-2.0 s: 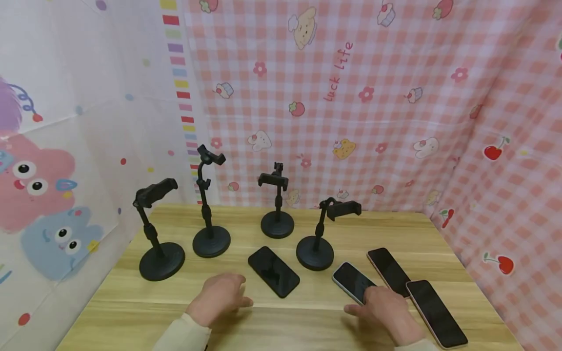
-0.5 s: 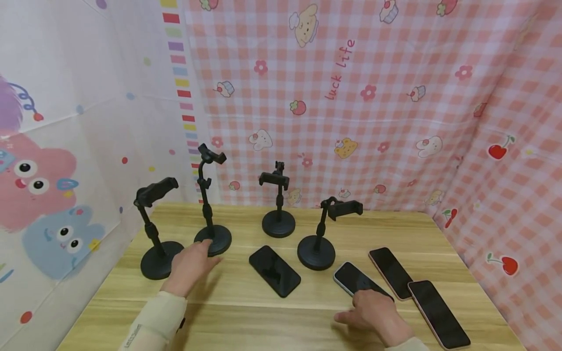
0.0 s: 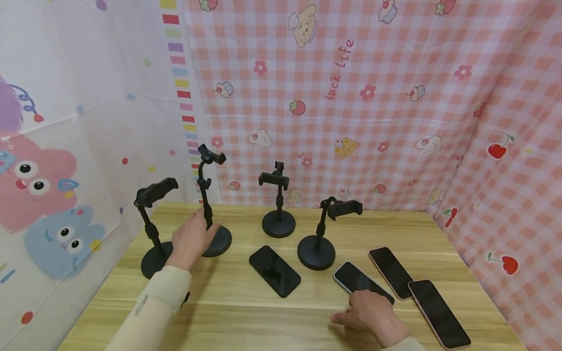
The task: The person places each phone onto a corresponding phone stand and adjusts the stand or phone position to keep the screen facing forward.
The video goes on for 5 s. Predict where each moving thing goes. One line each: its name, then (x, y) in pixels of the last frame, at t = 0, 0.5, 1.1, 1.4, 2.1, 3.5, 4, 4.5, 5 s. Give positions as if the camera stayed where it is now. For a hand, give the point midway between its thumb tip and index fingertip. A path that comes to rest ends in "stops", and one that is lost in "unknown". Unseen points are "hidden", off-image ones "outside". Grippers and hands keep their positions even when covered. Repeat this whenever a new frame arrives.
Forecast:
black phone stand with round base: (208, 212) (208, 212) (210, 212) (213, 212) (218, 213) (221, 216) (221, 215) (227, 217) (232, 218)
left hand: (213, 214) (212, 201) (210, 196) (213, 195) (219, 196) (224, 195) (223, 196) (228, 196) (234, 199)

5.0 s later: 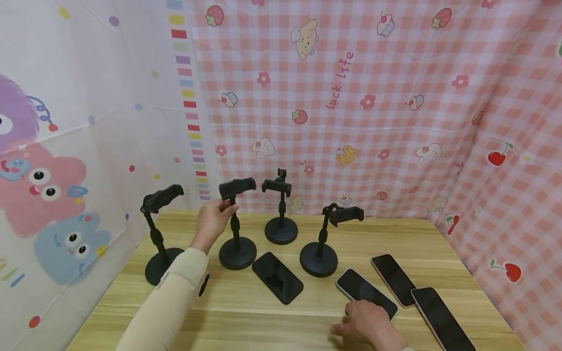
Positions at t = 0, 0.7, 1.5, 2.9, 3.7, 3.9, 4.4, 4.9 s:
right hand: (336, 318) (335, 319) (334, 318) (289, 281) (280, 281) stops

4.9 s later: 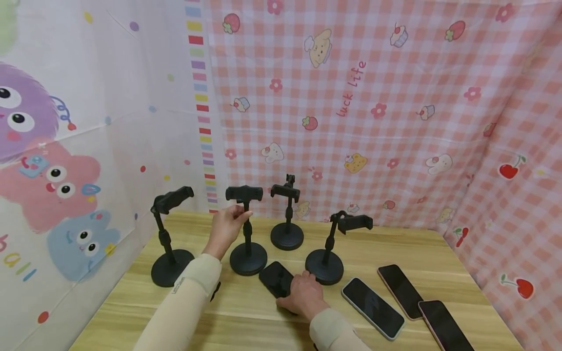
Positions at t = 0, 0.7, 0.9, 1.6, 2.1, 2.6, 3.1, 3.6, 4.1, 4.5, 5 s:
black smartphone: (281, 283) (282, 286) (282, 285) (283, 282) (282, 274) (281, 269) (285, 265) (283, 260) (282, 254) (281, 249) (278, 245)
left hand: (251, 211) (251, 211) (251, 211) (250, 212) (251, 212) (251, 211) (255, 212) (255, 212) (246, 209) (241, 202) (240, 193)
right hand: (285, 289) (287, 289) (287, 290) (288, 287) (287, 282) (285, 275) (289, 272) (286, 264) (285, 260) (285, 256) (282, 251)

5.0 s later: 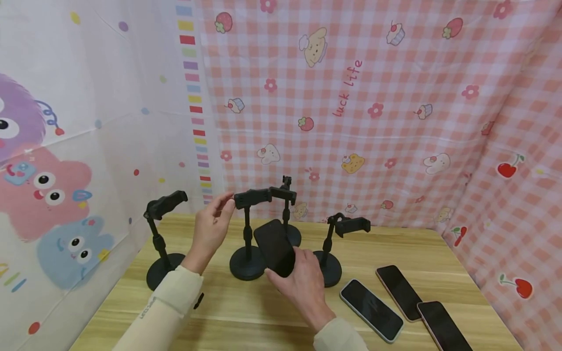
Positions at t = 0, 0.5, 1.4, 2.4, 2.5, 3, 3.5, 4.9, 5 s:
black phone stand with round base: (248, 233) (248, 233) (246, 236) (247, 250) (247, 251) (247, 248) (246, 244) (247, 239) (247, 238)
black smartphone: (275, 249) (273, 245) (265, 234) (258, 217) (258, 214) (255, 207) (255, 200) stops
left hand: (235, 196) (241, 195) (243, 198) (243, 198) (242, 199) (244, 200) (244, 200) (247, 208) (247, 207)
right hand: (279, 254) (276, 251) (268, 239) (259, 224) (259, 223) (255, 215) (255, 209) stops

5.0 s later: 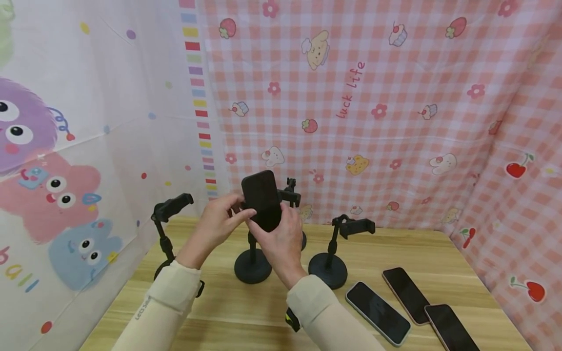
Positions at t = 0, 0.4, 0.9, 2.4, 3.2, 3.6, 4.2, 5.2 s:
black smartphone: (263, 201) (263, 201) (265, 200) (259, 205) (258, 204) (256, 204) (252, 199) (243, 195)
left hand: (252, 209) (253, 208) (250, 197) (251, 201) (248, 197) (247, 198) (243, 192) (234, 187)
right hand: (262, 209) (264, 208) (266, 207) (266, 194) (266, 194) (265, 195) (267, 200) (276, 233)

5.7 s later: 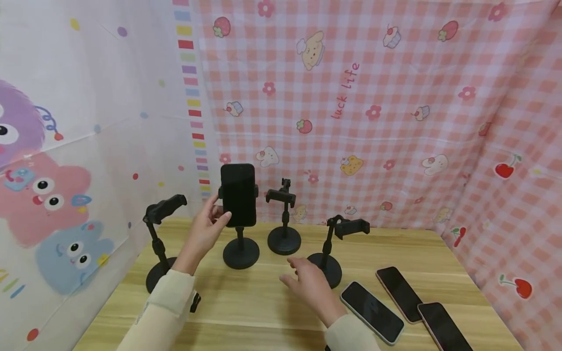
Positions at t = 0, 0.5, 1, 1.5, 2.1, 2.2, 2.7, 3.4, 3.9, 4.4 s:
left hand: (228, 199) (231, 222) (228, 239) (224, 244) (208, 256) (206, 258) (191, 269) (172, 255) stops
right hand: (282, 262) (298, 277) (304, 286) (310, 289) (320, 293) (321, 294) (324, 297) (327, 299) stops

